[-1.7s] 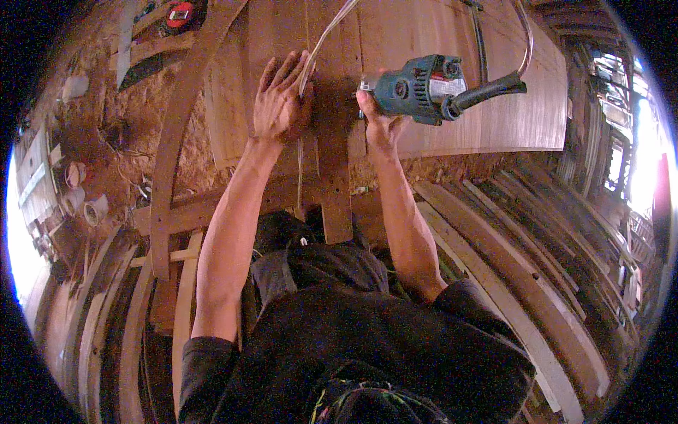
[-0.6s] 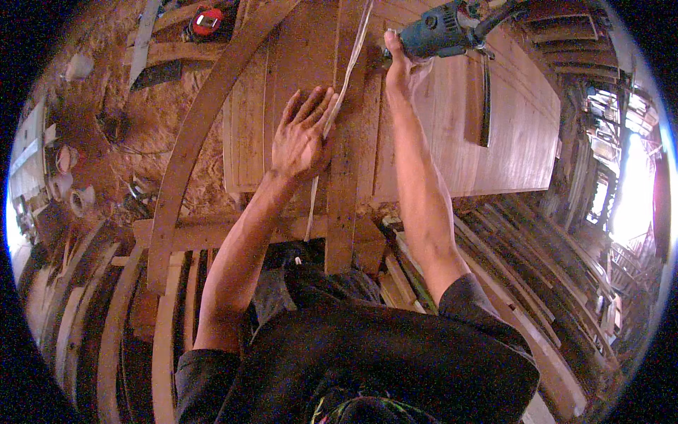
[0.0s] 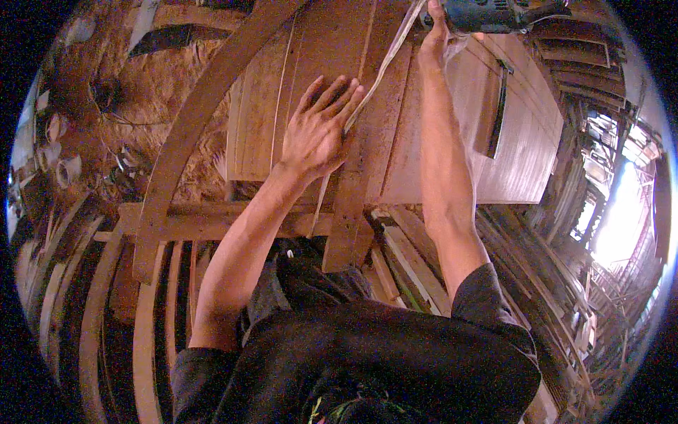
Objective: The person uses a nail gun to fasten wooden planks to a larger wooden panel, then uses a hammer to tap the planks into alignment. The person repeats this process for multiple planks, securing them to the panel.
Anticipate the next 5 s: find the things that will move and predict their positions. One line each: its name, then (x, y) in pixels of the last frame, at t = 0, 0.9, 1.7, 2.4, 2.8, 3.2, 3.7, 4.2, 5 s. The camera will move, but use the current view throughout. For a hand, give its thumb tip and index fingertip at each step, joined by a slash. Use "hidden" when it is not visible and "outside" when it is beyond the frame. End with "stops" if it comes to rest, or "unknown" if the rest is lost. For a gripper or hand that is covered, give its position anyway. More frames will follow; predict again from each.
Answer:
blue corded trim router: (479, 15) (490, 1) (500, 40) (447, 233) (430, 227) (435, 228) (442, 211) (460, 146) (476, 79)
left hand: (347, 126)/(361, 85) (360, 113)/(368, 77) (352, 117)/(364, 80) (352, 93)/(359, 62) (351, 94)/(354, 61) (346, 98)/(352, 64) (347, 106)/(353, 70) (343, 107)/(356, 78) (339, 148)/(351, 114)
right hand: (430, 8)/(442, 2) outside (455, 23)/(447, 18) (394, 213)/(426, 191) (376, 206)/(416, 182) (380, 209)/(415, 181) (382, 189)/(415, 167) (401, 132)/(426, 117) (420, 69)/(436, 63)

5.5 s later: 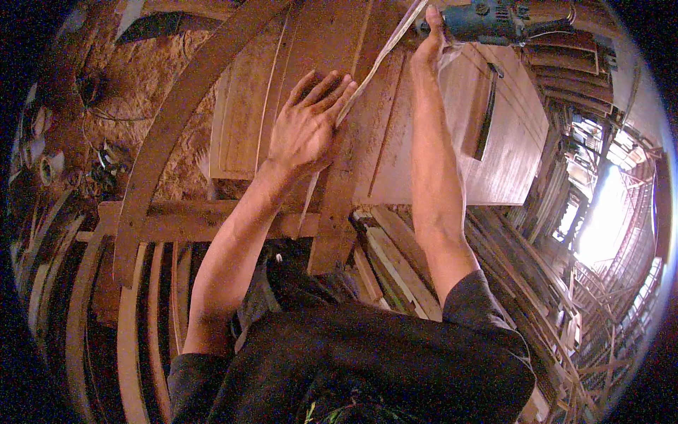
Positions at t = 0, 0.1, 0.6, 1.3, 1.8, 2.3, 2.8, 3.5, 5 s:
blue corded trim router: (479, 21) (479, 18) (480, 17) (483, 13) (484, 12) (481, 9) (482, 248) (479, 269) (488, 234)
left hand: (338, 118)/(352, 81) (338, 117)/(352, 81) (343, 113)/(353, 78) (344, 116)/(355, 78) (347, 118)/(359, 79) (341, 121)/(354, 80) (328, 260)/(355, 247) (465, 285)/(496, 278) (428, 283)/(411, 266)
right hand: (425, 6)/(447, 8) (424, 6)/(445, 6) (430, 3)/(447, 2) outside/(449, 3) outside/(448, 0) outside (466, 206)/(478, 193) (458, 258)/(480, 240) (491, 236)/(505, 221)

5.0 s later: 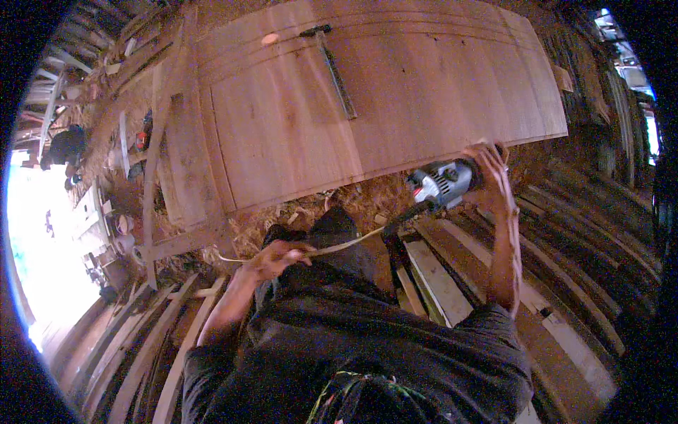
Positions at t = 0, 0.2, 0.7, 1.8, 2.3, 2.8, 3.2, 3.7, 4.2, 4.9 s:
blue corded trim router: (445, 182) (436, 161) (441, 145) (455, 112) stops
triangular wooden frame: (201, 143) (201, 143) (201, 143) (201, 143) (201, 143) (230, 163) (224, 173) (237, 177) (165, 206) (200, 250)
hammer: (334, 70) (334, 70) (334, 70) (334, 70) (334, 70) (334, 70) (334, 70) (334, 70) (334, 70) (296, 112)
left hand: (301, 251)/(309, 242) (237, 263)/(229, 258) (288, 287)/(285, 286) (351, 252)/(347, 251) (220, 230)/(208, 223) (169, 209)/(163, 212) (151, 210)/(143, 213) (236, 270)/(209, 235) (160, 293)/(150, 288) (149, 347)/(153, 336)
right hand: (456, 184)/(459, 154) (457, 167)/(456, 132) (466, 152)/(455, 123) (476, 115)/(458, 90) (427, 123)/(424, 106) (246, 235)/(260, 232) (251, 234)/(263, 233) (271, 243)/(280, 223) (330, 132)/(344, 119) (302, 144)/(307, 129)

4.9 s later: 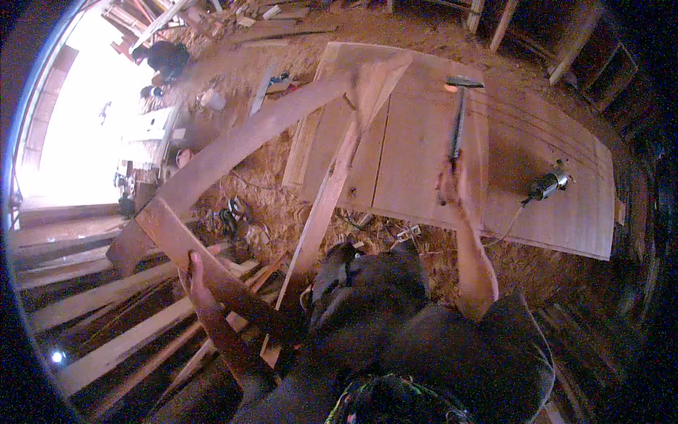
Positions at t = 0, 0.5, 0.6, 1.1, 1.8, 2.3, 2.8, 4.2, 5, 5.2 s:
triangular wooden frame: (332, 189) (318, 208) (316, 208) (314, 207) (278, 237) (293, 207) (297, 202) (327, 178) stops
hammer: (458, 129) (345, 125) (338, 125) (335, 125) (230, 178) (313, 174) (356, 210) (387, 109) (378, 100) (386, 97)
left hand: (190, 250)/(199, 246) (195, 236)/(202, 235) (194, 234)/(200, 233) (198, 229)/(204, 229) (191, 217)/(193, 214) (189, 212)/(196, 211) (182, 201)/(192, 204) (189, 219)/(199, 221) (191, 226)/(200, 229) (193, 226)/(201, 229)
right hand: (446, 157)/(450, 149) (356, 153)/(360, 138) (352, 152)/(356, 138) (350, 152)/(356, 138) (276, 197)/(270, 173) (326, 198)/(330, 180) (368, 229)/(370, 211) (384, 116)/(389, 115) (379, 111)/(388, 107) (381, 112)/(388, 107)

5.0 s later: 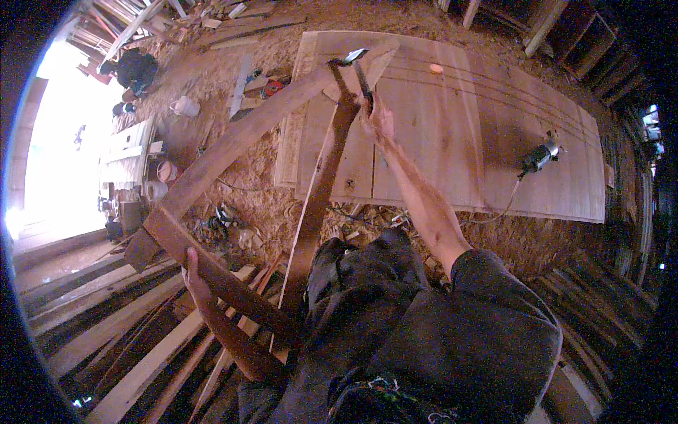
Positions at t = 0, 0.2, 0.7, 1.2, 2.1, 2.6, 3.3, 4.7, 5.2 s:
triangular wooden frame: (323, 178) (324, 179) (316, 179) (309, 142) (442, 165) (403, 157) (396, 151) (402, 153) (409, 143)
hammer: (364, 90) (372, 87) (363, 85) (464, 145) (504, 189) stops
left hand: (188, 249)/(197, 249) (190, 248)/(198, 249) (180, 247)/(188, 246) (177, 232)/(173, 221) (388, 245)/(409, 225) (343, 137)/(319, 110) (334, 122)/(321, 103) (336, 124)/(326, 106) (367, 93)/(348, 72)
right hand: (365, 102)/(373, 97) (367, 102)/(373, 96) (361, 101)/(367, 95) (459, 148)/(470, 148) (443, 239)/(438, 233) (401, 238)/(398, 227) (414, 213)/(408, 215) stops

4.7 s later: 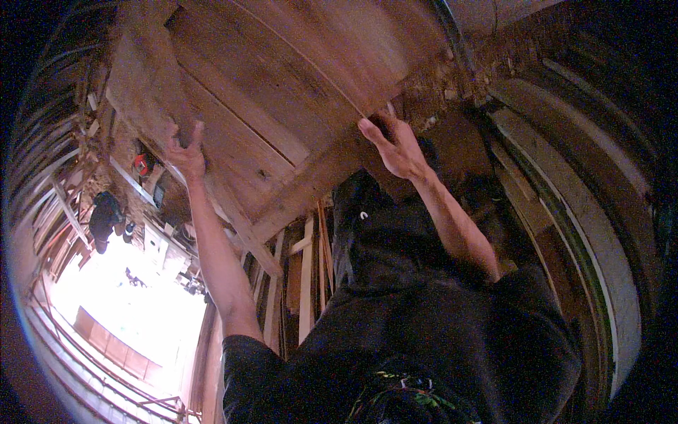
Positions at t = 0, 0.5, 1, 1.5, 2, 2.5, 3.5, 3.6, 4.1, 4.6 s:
triangular wooden frame: (281, 69) (274, 54) (278, 45) (258, 31) (250, 32) (253, 35) (263, 39) (264, 40) (254, 41) (271, 34)
hammer: (453, 32) (453, 32) (453, 32) outside outside (134, 55) (135, 53) (136, 52) (122, 63) (192, 5)
left hand: (200, 123)/(178, 121) (181, 70)/(153, 75) (184, 54)/(155, 57) (186, 61)/(155, 62) (187, 63)/(155, 63) (180, 67)/(162, 57) (182, 80)/(167, 68) (183, 80)/(168, 68) (188, 69)/(167, 62) (189, 56)/(158, 58)
right hand: (360, 122)/(365, 124) (365, 126)/(367, 126) (386, 125)/(397, 127) (458, 25)/(481, 13) (346, 60)/(357, 30) (165, 82)/(163, 53) (155, 84)/(158, 59) (154, 83)/(158, 58) (159, 89)/(162, 61) (298, 13)/outside

